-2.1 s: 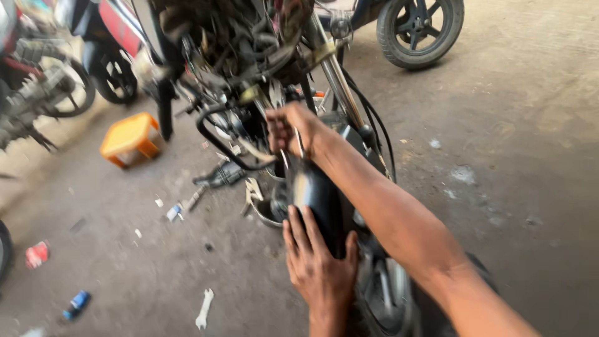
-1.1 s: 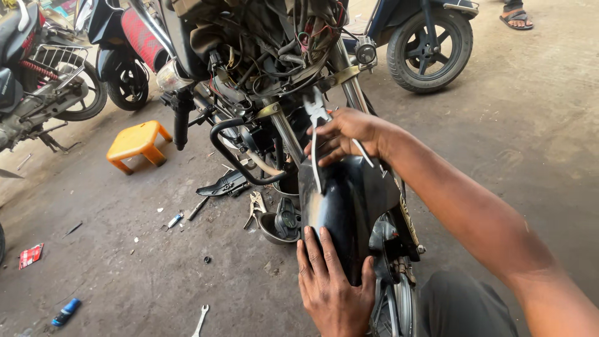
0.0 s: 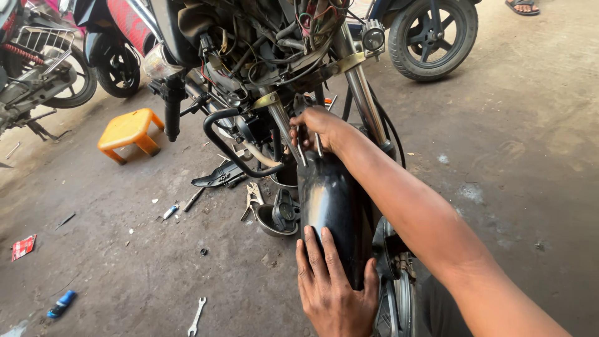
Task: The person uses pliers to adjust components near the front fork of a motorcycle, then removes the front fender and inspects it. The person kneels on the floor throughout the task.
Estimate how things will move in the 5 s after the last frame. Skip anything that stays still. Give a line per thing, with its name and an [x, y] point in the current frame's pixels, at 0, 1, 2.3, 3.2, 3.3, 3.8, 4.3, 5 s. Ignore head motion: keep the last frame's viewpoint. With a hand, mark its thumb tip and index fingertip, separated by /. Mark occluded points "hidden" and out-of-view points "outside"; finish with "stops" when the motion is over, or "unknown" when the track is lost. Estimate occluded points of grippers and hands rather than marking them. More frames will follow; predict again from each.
left hand: [368, 259]/[321, 230] [294, 101]/[284, 103] [266, 100]/[282, 100] [256, 109]/[276, 102] [271, 115]/[281, 106] [293, 104]/[286, 104] [293, 109]/[266, 97] [292, 113]/[270, 98]
right hand: [294, 120]/[292, 125] [302, 102]/[296, 112] [299, 117]/[296, 122] [294, 123]/[292, 124] [294, 123]/[291, 125] [297, 123]/[292, 122] stops

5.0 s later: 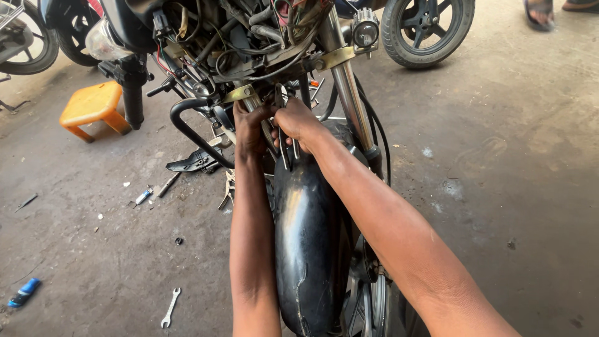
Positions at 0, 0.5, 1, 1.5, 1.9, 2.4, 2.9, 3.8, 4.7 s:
silver combination pliers: [285, 129] [286, 130] [284, 129] [285, 130] [285, 132] [294, 125] [292, 139] [282, 128] [274, 139]
left hand: [271, 108]/[248, 88] [271, 109]/[270, 88] [272, 108]/[258, 89] [269, 111]/[263, 84] [271, 106]/[267, 95] [275, 114]/[277, 113] [266, 124]/[281, 125] [281, 141]/[272, 144] [286, 141]/[279, 138]
right hand: [278, 119]/[273, 121] [278, 120]/[273, 122] [278, 118]/[273, 122] [276, 121]/[273, 125] [278, 122]/[273, 125] [279, 113]/[279, 120] [278, 127]/[275, 131] [278, 127]/[278, 118] [263, 134]/[273, 112]

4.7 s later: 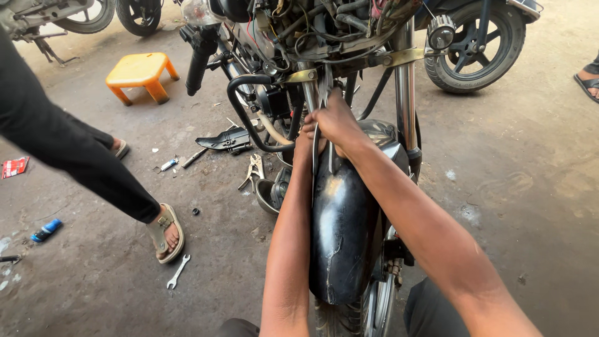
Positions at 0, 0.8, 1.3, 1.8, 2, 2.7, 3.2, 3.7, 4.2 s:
silver combination pliers: [324, 120] [343, 113] [343, 116] [344, 116] [343, 118] [342, 118] [346, 112] [334, 106] [323, 102]
left hand: [325, 130]/[318, 127] [284, 79]/[314, 76] [287, 75]/[315, 75] [322, 98]/[330, 80] [320, 94]/[319, 80] [323, 93]/[320, 75] [333, 110]/[326, 100] [331, 114]/[325, 104] [330, 117]/[324, 112]
right hand: [317, 113]/[327, 96] [341, 96]/[344, 96] [344, 95]/[349, 94] [345, 93]/[350, 93] [345, 94]/[350, 94] [346, 93]/[351, 93] [342, 94]/[351, 92] [331, 96]/[320, 89] [330, 97]/[306, 95]

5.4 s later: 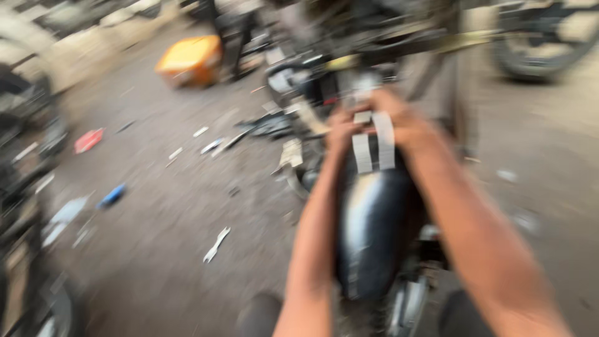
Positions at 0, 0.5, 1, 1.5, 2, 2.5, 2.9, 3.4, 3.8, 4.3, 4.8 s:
silver combination pliers: [370, 122] [390, 113] [446, 187] [482, 234] [489, 222] [481, 224] [483, 226] [481, 227] [480, 231] [476, 228] [496, 206]
motorcycle front fork and wheel assembly with black fender: [376, 206] [393, 198] [409, 194] [423, 183] [436, 188] [418, 174] [418, 174] [418, 174] [418, 174] [418, 174] [405, 170]
left hand: [361, 126]/[364, 107] [378, 107]/[360, 102] [384, 108]/[363, 101] [379, 106]/[350, 114] [380, 89]/[361, 61] [377, 70]/[355, 27] [360, 67]/[349, 31] [360, 64]/[348, 21] [363, 44]/[367, 33] [394, 77]/[371, 36] [365, 73]/[363, 34]
right hand: [363, 110]/[356, 102] [377, 108]/[375, 98] [473, 187]/[469, 184] [479, 212]/[474, 211] [475, 227]/[484, 223] [467, 227]/[472, 222] [470, 230]/[475, 226] [469, 234]/[473, 229] [469, 234]/[472, 231] [468, 231]/[468, 231] [499, 215]/[461, 202]

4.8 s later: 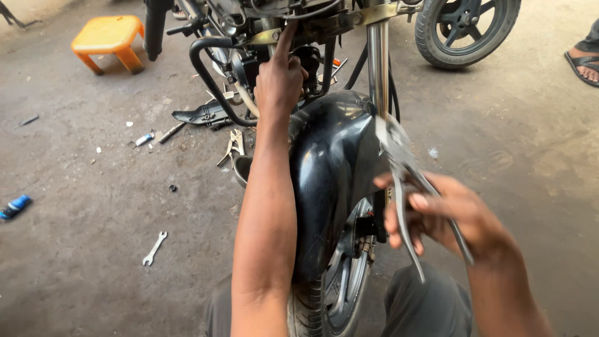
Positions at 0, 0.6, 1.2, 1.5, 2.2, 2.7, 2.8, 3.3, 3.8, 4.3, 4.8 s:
silver combination pliers: [412, 187] [312, 82] [303, 83] [310, 84] [317, 78] [301, 92] [300, 94] [297, 80] [301, 69] [302, 74] [308, 83]
motorcycle front fork and wheel assembly with black fender: [329, 159] [322, 184] [321, 181] [321, 181] [321, 181] [321, 181] [321, 181] [321, 181] [321, 181] [321, 181] [319, 175]
left hand: [291, 63]/[285, 21] [261, 56]/[263, 54] [291, 61]/[287, 60] [285, 53]/[287, 50] [285, 59]/[278, 39] [280, 59]/[264, 35] [281, 58]/[265, 35] [279, 55]/[262, 37] [280, 57]/[260, 38] [282, 59]/[261, 40] [291, 63]/[274, 51]
right hand: [414, 196]/[383, 187] [308, 82]/[293, 91] [305, 83]/[291, 89] [310, 82]/[295, 88] [317, 79]/[305, 80] [301, 89]/[286, 90] [298, 91]/[285, 88] [291, 81]/[305, 55] [303, 63]/[308, 61] [299, 61]/[305, 67] [302, 77]/[297, 89]

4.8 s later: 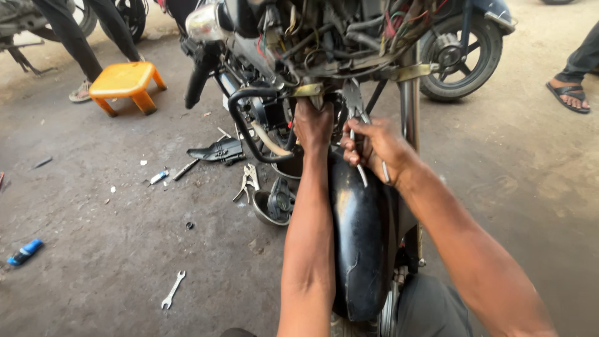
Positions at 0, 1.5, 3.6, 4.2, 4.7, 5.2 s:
silver combination pliers: [360, 126] outside [525, 322] stops
motorcycle front fork and wheel assembly with black fender: [365, 211] [371, 201] [372, 201] [370, 201] [400, 200] [392, 199]
left hand: [327, 103]/[310, 93] [325, 102]/[298, 104] [339, 57]/[339, 24] [409, 29]/outside [436, 41]/outside [412, 38]/outside
right hand: [350, 119]/[345, 130] outside/[523, 331] [450, 301]/[461, 277] [404, 235]/[422, 219] stops

